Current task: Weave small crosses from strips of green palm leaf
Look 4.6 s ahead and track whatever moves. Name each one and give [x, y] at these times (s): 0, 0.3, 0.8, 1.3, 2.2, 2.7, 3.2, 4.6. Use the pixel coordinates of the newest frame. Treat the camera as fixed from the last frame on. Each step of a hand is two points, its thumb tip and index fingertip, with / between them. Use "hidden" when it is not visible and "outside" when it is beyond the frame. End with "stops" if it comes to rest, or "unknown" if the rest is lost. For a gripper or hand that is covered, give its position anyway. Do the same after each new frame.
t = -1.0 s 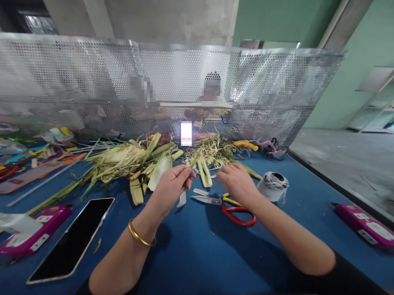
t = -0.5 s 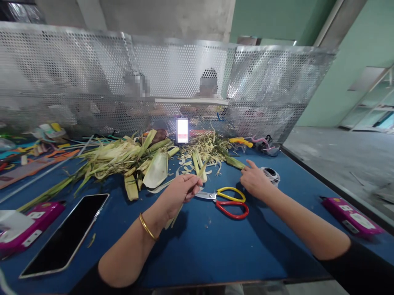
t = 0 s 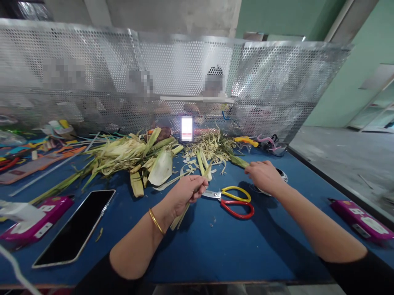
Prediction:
bunch of green palm leaf strips: [193, 193] [193, 194] [193, 196] [192, 196] [195, 210] [194, 210] [188, 199] [188, 202]
scissors with red and yellow handles: [228, 200] [228, 200] [228, 200] [228, 200] [228, 200] [228, 200] [228, 200] [275, 227]
left hand: [206, 179]/[206, 186] [206, 180]/[206, 186] [206, 180]/[206, 186] [207, 181]/[206, 187] [218, 194]/[212, 202] [213, 192]/[210, 197] [205, 184]/[203, 187] [204, 183]/[203, 188]
right hand: [252, 174]/[248, 176] [251, 175]/[251, 179] [254, 177]/[252, 181] [250, 173]/[245, 173] [202, 226]/[200, 225] [211, 230]/[211, 229] [268, 178]/[264, 168] [267, 211]/[262, 227]

